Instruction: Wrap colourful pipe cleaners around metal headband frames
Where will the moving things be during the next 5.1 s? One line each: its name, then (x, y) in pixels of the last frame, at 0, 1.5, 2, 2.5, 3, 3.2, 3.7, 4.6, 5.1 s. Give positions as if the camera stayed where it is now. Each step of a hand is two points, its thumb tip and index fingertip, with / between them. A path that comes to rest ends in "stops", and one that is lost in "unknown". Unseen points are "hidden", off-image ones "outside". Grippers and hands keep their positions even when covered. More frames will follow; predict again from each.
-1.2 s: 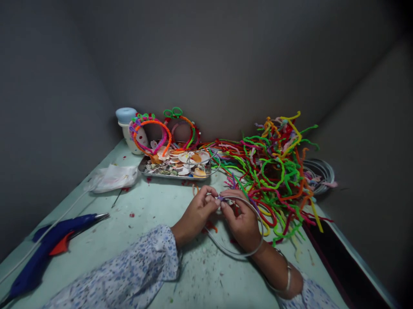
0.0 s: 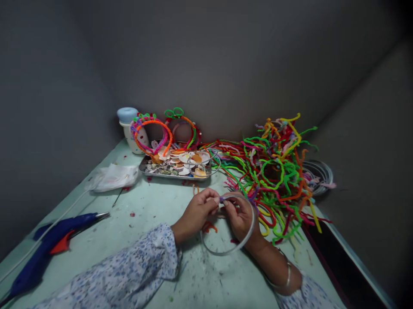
thin silver-white headband frame: (228, 224) (228, 232) (227, 231) (226, 232) stops
purple pipe cleaner: (248, 197) (231, 184) (229, 178) (240, 180) (244, 193) (245, 196) (242, 210) (235, 212) (229, 219)
left hand: (223, 198)/(220, 202) (218, 205)/(222, 206) (218, 206)/(221, 206) (219, 205)/(220, 208) (218, 204)/(220, 207) (219, 205)/(220, 206) (217, 204)/(219, 206) stops

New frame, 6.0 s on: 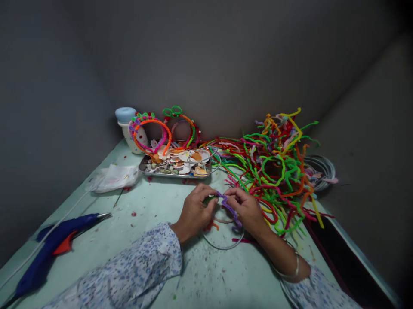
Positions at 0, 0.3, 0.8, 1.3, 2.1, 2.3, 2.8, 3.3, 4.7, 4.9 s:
purple pipe cleaner: (231, 209) (232, 210) (230, 209) (230, 211) (231, 212) (232, 212) (230, 213) (231, 216) (225, 220) (224, 220)
right hand: (225, 197)/(225, 198) (225, 197)/(225, 199) (224, 199)/(218, 189) (225, 199)/(220, 196) (227, 192)/(226, 193) (227, 192)/(226, 193) (226, 195)/(223, 196) stops

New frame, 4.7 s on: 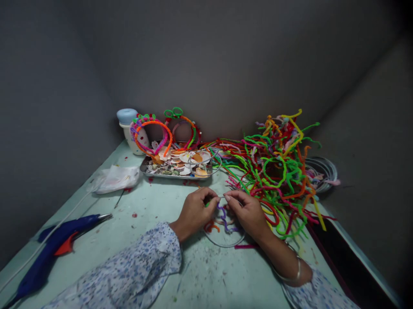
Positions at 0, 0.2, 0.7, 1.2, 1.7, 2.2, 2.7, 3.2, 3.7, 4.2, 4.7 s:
thin silver-white headband frame: (225, 222) (225, 222) (225, 223) (226, 215) (221, 202) (217, 201) (214, 200) (227, 208) (221, 209) (220, 211) (210, 201)
purple pipe cleaner: (226, 221) (225, 221) (223, 221) (221, 216) (222, 201) (235, 193) (233, 207) (234, 214) (236, 218) (236, 221) (221, 202)
left hand: (218, 198)/(218, 201) (217, 199)/(217, 201) (217, 198)/(217, 200) (211, 191)/(213, 194) (209, 185)/(209, 191) (211, 185)/(210, 194) (222, 192)/(216, 202) (225, 199)/(223, 206) (227, 204)/(224, 209) (231, 203)/(222, 212) (220, 193)/(217, 203)
right hand: (227, 197)/(224, 197) (226, 196)/(223, 196) (228, 194)/(223, 195) (231, 193)/(223, 191) (221, 206)/(215, 197) (253, 180)/(236, 185) (243, 185)/(235, 184) (230, 193)/(226, 192) (230, 194)/(228, 198) (229, 194)/(229, 200) (225, 204)/(223, 201)

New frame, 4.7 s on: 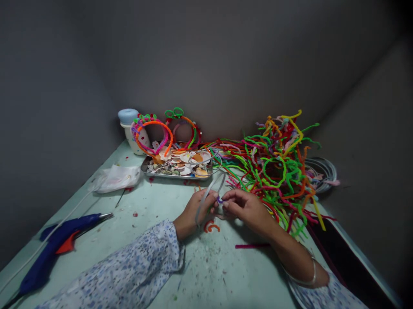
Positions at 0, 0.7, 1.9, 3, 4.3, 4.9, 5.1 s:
thin silver-white headband frame: (210, 201) (206, 200) (209, 202) (217, 210) (229, 222) stops
purple pipe cleaner: (221, 202) (227, 197) (233, 203) (232, 190) (221, 195) (224, 198) (224, 198)
left hand: (220, 193)/(217, 203) (221, 195)/(217, 204) (218, 195)/(217, 203) (219, 195)/(214, 198) (215, 193)/(213, 195) (216, 193)/(218, 202) (217, 193)/(216, 200)
right hand: (225, 203)/(223, 201) (232, 196)/(230, 193) (226, 199)/(223, 205) (224, 184)/(218, 184) (230, 194)/(229, 190) (230, 200)/(227, 196) (230, 199)/(229, 192)

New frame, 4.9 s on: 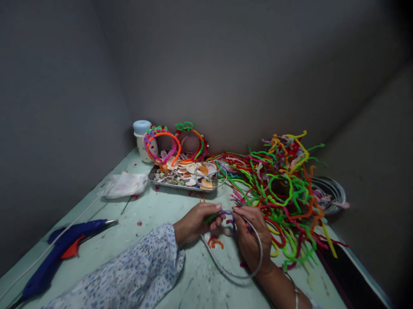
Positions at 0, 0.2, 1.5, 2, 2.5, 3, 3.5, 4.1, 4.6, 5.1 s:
thin silver-white headband frame: (235, 244) (236, 242) (233, 233) (227, 231) (226, 232) stops
purple pipe cleaner: (230, 214) (230, 213) (233, 189) (224, 184) (225, 186) (218, 184) (220, 184) (217, 181) (215, 175) (230, 181)
left hand: (222, 207)/(223, 217) (222, 207)/(221, 215) (226, 213)/(227, 216) (224, 211)/(223, 208) (224, 211)/(225, 211) (223, 212)/(220, 213) stops
right hand: (235, 216)/(233, 211) (235, 215)/(234, 208) (238, 209)/(234, 209) (234, 207)/(231, 205) (234, 208)/(231, 206) (234, 209)/(231, 207) (232, 210)/(229, 209) stops

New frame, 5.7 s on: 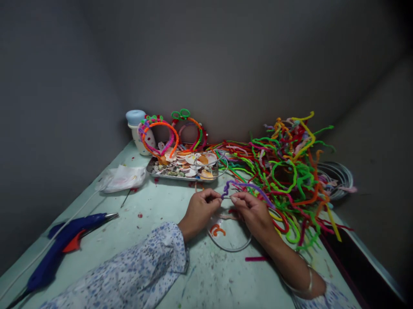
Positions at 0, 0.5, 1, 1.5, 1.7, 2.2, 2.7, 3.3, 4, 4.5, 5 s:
purple pipe cleaner: (245, 185) (244, 179) (245, 181) (250, 192) (250, 191) (249, 213) (249, 205) (250, 211) (249, 205) (250, 206) (250, 209)

